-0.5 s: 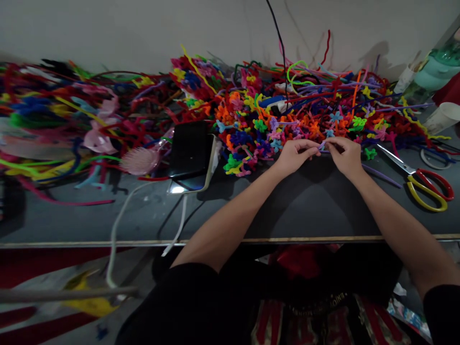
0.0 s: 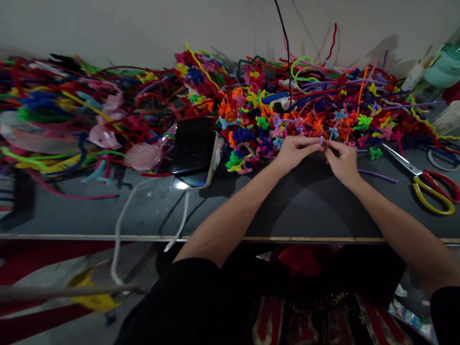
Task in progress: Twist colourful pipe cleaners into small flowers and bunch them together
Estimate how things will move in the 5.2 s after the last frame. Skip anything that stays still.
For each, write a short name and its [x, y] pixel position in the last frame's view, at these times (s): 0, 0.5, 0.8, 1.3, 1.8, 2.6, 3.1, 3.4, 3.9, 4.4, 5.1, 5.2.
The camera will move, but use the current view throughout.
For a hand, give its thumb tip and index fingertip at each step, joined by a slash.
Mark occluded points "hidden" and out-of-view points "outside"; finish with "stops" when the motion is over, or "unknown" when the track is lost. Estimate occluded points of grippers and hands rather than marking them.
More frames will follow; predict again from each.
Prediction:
purple pipe cleaner: [334, 152] [332, 153] [331, 153] [329, 158] [331, 161] [329, 155] [333, 150] [330, 150] [327, 144] [324, 144] [325, 150] [324, 153]
left hand: [322, 147]/[324, 142] [319, 148]/[321, 141] [315, 150]/[321, 144] [317, 155]/[327, 153] [322, 159]/[321, 162] [320, 156]/[315, 159] [320, 144]/[320, 146] [324, 147]/[322, 151] [326, 146]/[321, 152] [325, 144]/[321, 151] [314, 146]/[323, 141] [315, 150]/[323, 146]
right hand: [322, 144]/[318, 143] [321, 147]/[318, 146] [319, 149]/[317, 150] [325, 162]/[328, 164] [323, 165]/[325, 166] [321, 158]/[323, 160] [329, 149]/[326, 149] [325, 150]/[322, 150] [337, 136]/[337, 134] [327, 147]/[320, 148] [323, 154]/[323, 152] [323, 159]/[323, 156]

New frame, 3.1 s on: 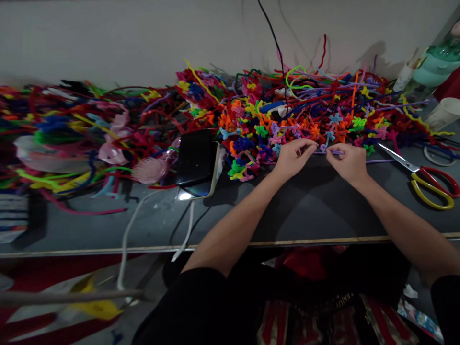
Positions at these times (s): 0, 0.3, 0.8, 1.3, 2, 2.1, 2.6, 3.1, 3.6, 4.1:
purple pipe cleaner: [331, 151] [328, 152] [325, 147] [322, 147] [323, 153] [322, 155] [324, 162] [328, 154] [326, 159] [325, 161]
left hand: [318, 147]/[318, 149] [322, 150]/[320, 153] [323, 148]/[319, 154] [322, 147]/[319, 154] [312, 149]/[320, 144] [313, 153]/[321, 149] [315, 159]/[322, 159] [320, 151]/[320, 156] [319, 160]/[321, 158] [324, 158]/[319, 162]
right hand: [326, 151]/[324, 152] [323, 152]/[320, 153] [333, 138]/[333, 136] [324, 149]/[318, 151] [321, 157]/[321, 155] [321, 161]/[322, 158] [323, 165]/[323, 166] [328, 156]/[326, 156] [324, 163]/[325, 164] [321, 163]/[320, 164]

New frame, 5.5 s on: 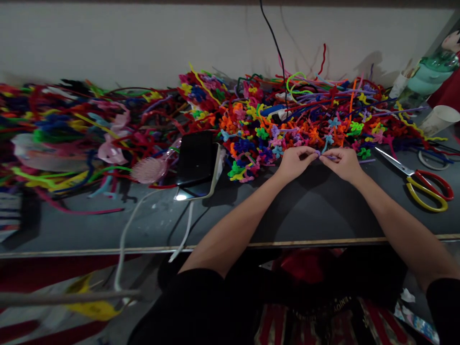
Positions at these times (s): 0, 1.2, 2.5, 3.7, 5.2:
purple pipe cleaner: [319, 154] [321, 150] [324, 166] [324, 159] [315, 147]
left hand: [317, 154]/[317, 155] [321, 155]/[318, 155] [314, 162]/[322, 160] [317, 161]/[316, 165] [307, 145]/[308, 147]
right hand: [320, 158]/[319, 158] [322, 153]/[317, 153] [322, 168]/[323, 168] [320, 162]/[319, 161] [328, 149]/[321, 147]

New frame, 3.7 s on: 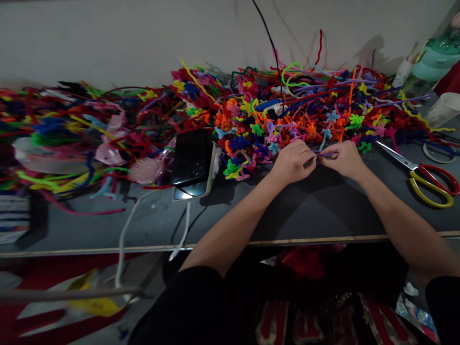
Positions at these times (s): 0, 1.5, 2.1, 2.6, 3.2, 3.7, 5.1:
purple pipe cleaner: [323, 154] [313, 142] [317, 148] [320, 147] [311, 156] [320, 160] [314, 154]
scissors with red and yellow handles: [415, 170] [415, 170] [415, 170] [416, 170] [415, 172] [349, 171] [358, 157]
left hand: [315, 156]/[314, 160] [304, 141]/[306, 142] [309, 140]/[309, 143] [308, 135]/[307, 140] [315, 139]/[310, 151] [321, 143]/[314, 155] [311, 135]/[309, 143]
right hand: [318, 158]/[317, 156] [326, 144]/[320, 142] [320, 160]/[321, 162] [395, 164]/[393, 151] [417, 191]/[420, 187] [339, 187]/[348, 187] [344, 167]/[362, 172]

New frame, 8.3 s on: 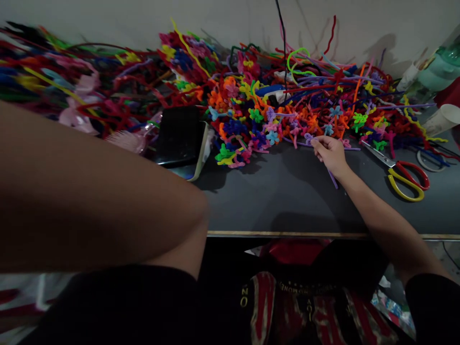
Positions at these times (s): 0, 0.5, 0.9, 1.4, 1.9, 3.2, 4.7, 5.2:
purple pipe cleaner: [316, 146] [316, 146] [319, 141] stops
right hand: [308, 136]/[309, 143] [308, 136]/[309, 143] [315, 133]/[312, 136] [312, 138]/[311, 137] [330, 131]/[326, 129] [317, 137]/[314, 141] [315, 141]/[316, 139] [314, 140]/[315, 139]

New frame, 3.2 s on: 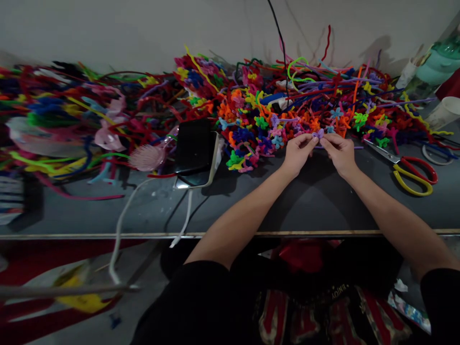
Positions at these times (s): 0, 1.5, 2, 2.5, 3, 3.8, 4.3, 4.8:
purple pipe cleaner: [320, 136] [322, 139] [320, 140] [320, 140] [326, 155] [325, 151] stops
left hand: [321, 136]/[316, 146] [319, 138]/[319, 134] [321, 138]/[317, 139] [317, 137]/[318, 137] [319, 152]/[326, 152] [316, 149]/[315, 157] [314, 147]/[321, 147] [315, 145]/[315, 150]
right hand: [319, 139]/[317, 142] [318, 143]/[319, 141] [317, 142]/[318, 141] [318, 138]/[320, 142] [324, 154]/[326, 157] [322, 155]/[320, 153] [320, 153]/[322, 154] [320, 149]/[319, 150]

